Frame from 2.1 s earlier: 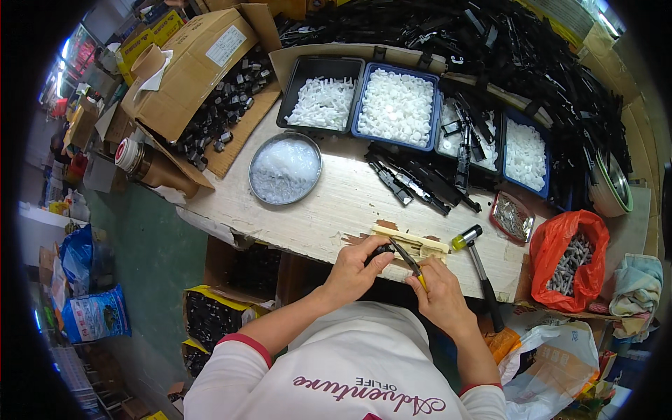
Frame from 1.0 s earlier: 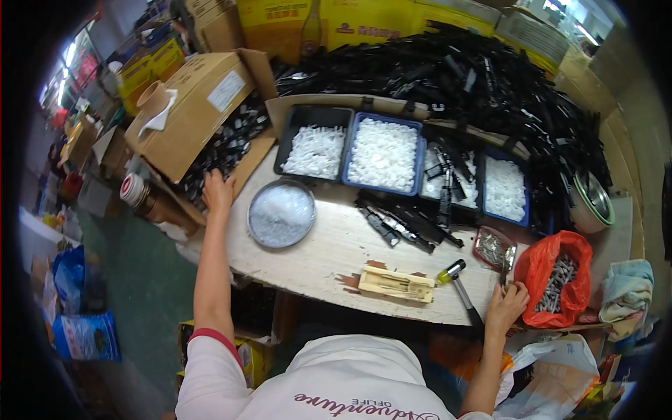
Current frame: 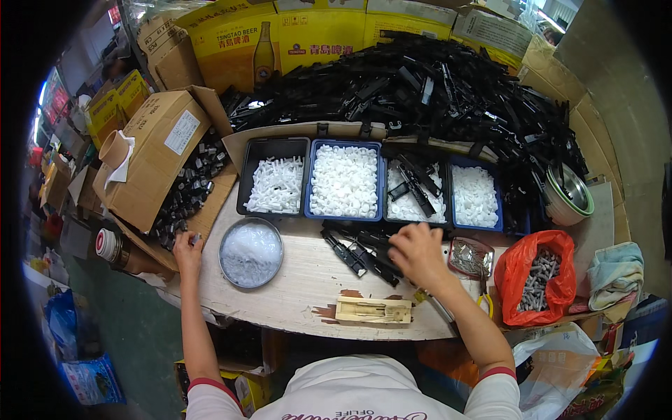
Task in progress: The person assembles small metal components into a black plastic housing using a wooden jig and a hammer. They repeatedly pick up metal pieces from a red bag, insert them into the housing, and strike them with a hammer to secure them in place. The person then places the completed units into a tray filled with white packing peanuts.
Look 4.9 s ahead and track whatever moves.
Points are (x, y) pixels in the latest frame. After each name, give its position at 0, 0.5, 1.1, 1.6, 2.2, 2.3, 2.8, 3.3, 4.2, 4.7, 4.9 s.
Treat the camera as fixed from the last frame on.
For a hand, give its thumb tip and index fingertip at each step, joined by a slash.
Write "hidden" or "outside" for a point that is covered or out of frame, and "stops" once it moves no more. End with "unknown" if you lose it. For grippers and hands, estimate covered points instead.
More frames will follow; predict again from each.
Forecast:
black plastic housing half: (391, 241) (412, 245) stops
black plastic housing half: (423, 176) (426, 181) (385, 308) (376, 311) (367, 316) (368, 316) (375, 316) stops
small silver and black metal component: (195, 238) (188, 254) (311, 295) (319, 300) (349, 306) stops
left hand: (200, 242)/(193, 236) (193, 260)/(189, 252) (312, 297)/(309, 287) (323, 307)/(321, 293) (350, 307)/(349, 298) (348, 305)/(346, 300) (347, 241)/(341, 234) (343, 200)/(343, 197) (363, 299)/(367, 290) (361, 298)/(366, 284) (356, 299)/(361, 289)
right hand: (398, 251)/(397, 241) (432, 199)/(438, 188) (397, 309)/(389, 292) (355, 323)/(351, 306) (376, 304)/(369, 303) (376, 304)/(368, 304) (460, 258)/(461, 253) (465, 249)/(466, 246) (382, 292)/(377, 288) (377, 291)/(372, 288) (376, 293)/(377, 290)

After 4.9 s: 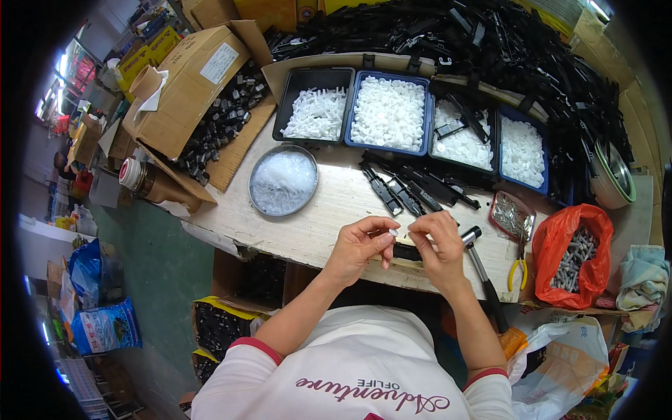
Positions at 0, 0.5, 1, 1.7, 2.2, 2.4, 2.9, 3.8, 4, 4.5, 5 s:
small white plastic piece: (394, 232) (375, 237) hidden hidden hidden hidden hidden hidden hidden hidden hidden
small white plastic piece: hidden hidden hidden hidden hidden hidden (454, 141) (421, 241) (411, 241) hidden hidden
left hand: (389, 237)/(396, 226) (389, 243)/(391, 228) (388, 248)/(390, 237) (434, 148)/(434, 145) (432, 146)/(437, 144) (436, 150)/(442, 149) (453, 144)/(456, 141) (412, 242)/(417, 237) (404, 239)/(411, 236) (395, 258)/(402, 244) (397, 260)/(399, 248)
right hand: (412, 233)/(414, 229) (404, 243)/(408, 242) (403, 249)/(403, 246) (503, 220)/(505, 217) (511, 217)/(511, 215) (508, 215)/(509, 211) (508, 212)/(508, 209) (425, 230)/(424, 233) (419, 235)/(419, 232) (409, 257)/(410, 253) (452, 244)/(452, 239)

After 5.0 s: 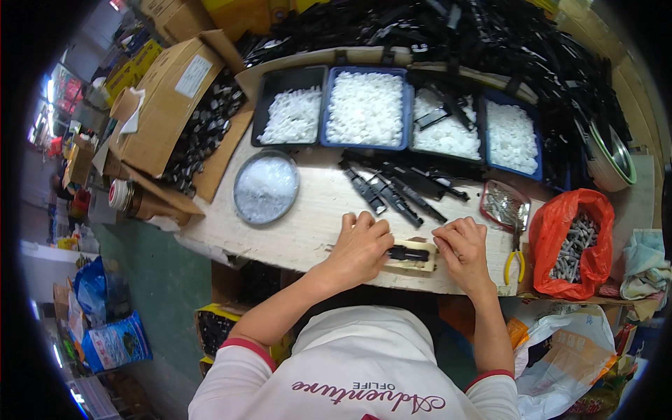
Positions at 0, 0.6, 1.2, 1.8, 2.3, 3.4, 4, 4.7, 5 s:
small white plastic piece: hidden hidden (473, 196) (427, 240) (414, 230) hidden hidden hidden hidden
left hand: (384, 260)/(385, 248) (493, 158)/(492, 154) (479, 194)/(473, 194) (422, 242)/(428, 237) (403, 228)/(417, 225) (385, 258)/(385, 254) (393, 257)/(393, 252) (309, 117)/(301, 121) (308, 105)/(304, 106)
right hand: (440, 240)/(440, 235) (490, 212)/(490, 206) (495, 209)/(497, 202) (437, 229)/(440, 221) (432, 235)/(430, 227) (400, 257)/(400, 255) (572, 230)/(573, 225) (565, 245)/(568, 243) (563, 242)/(567, 241)

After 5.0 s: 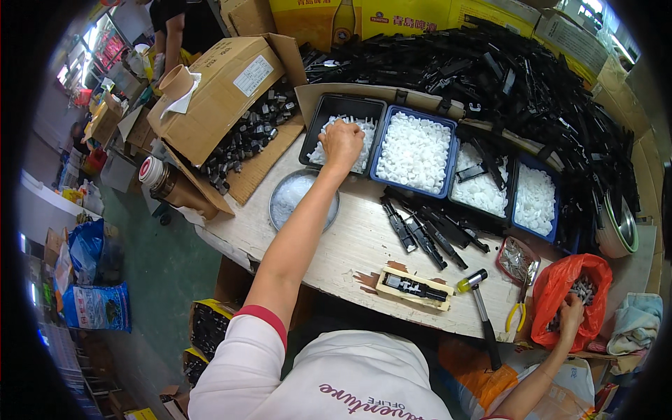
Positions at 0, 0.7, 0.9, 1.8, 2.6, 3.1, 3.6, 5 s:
black plastic housing cover: (445, 245) (445, 245) (445, 245) (445, 245) (445, 245) (445, 245) (445, 245) (406, 284)
small gray plastic plunger: hidden hidden hidden (406, 277) (440, 294) (432, 293) (431, 292) hidden
left hand: (359, 133)/(355, 133) (305, 220)/(306, 214) (311, 216)/(312, 211) (385, 262)/(389, 260) (412, 293)/(418, 277) (411, 294)/(417, 278) (410, 296)/(413, 292) (374, 290)/(377, 270)
right hand: (563, 299)/(566, 299) (569, 295)/(571, 291) (582, 296)/(585, 289) (412, 288)/(413, 275) (453, 299)/(452, 300) (443, 297)/(444, 296) (441, 294)/(448, 297) (411, 296)/(414, 280)

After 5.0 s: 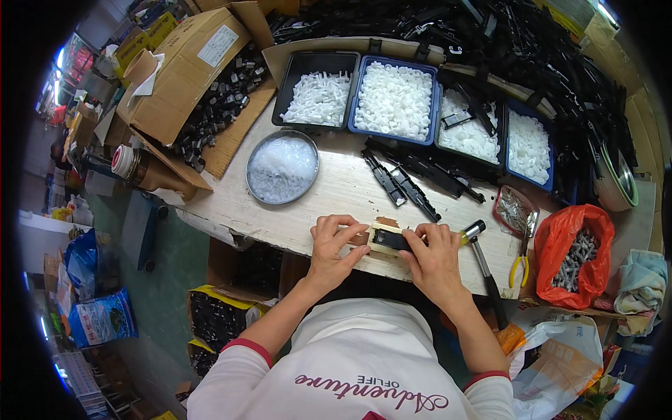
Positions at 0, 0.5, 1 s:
hammer with yellow tip and black grip: (485, 267) (485, 267) (477, 278)
black plastic housing cover: (399, 241) (402, 242) (416, 244)
left hand: (365, 251)/(365, 229) (378, 251)/(390, 234) (376, 252)/(409, 250)
right hand: (405, 254)/(407, 236) (421, 251)/(428, 227) (466, 265)/(470, 253)

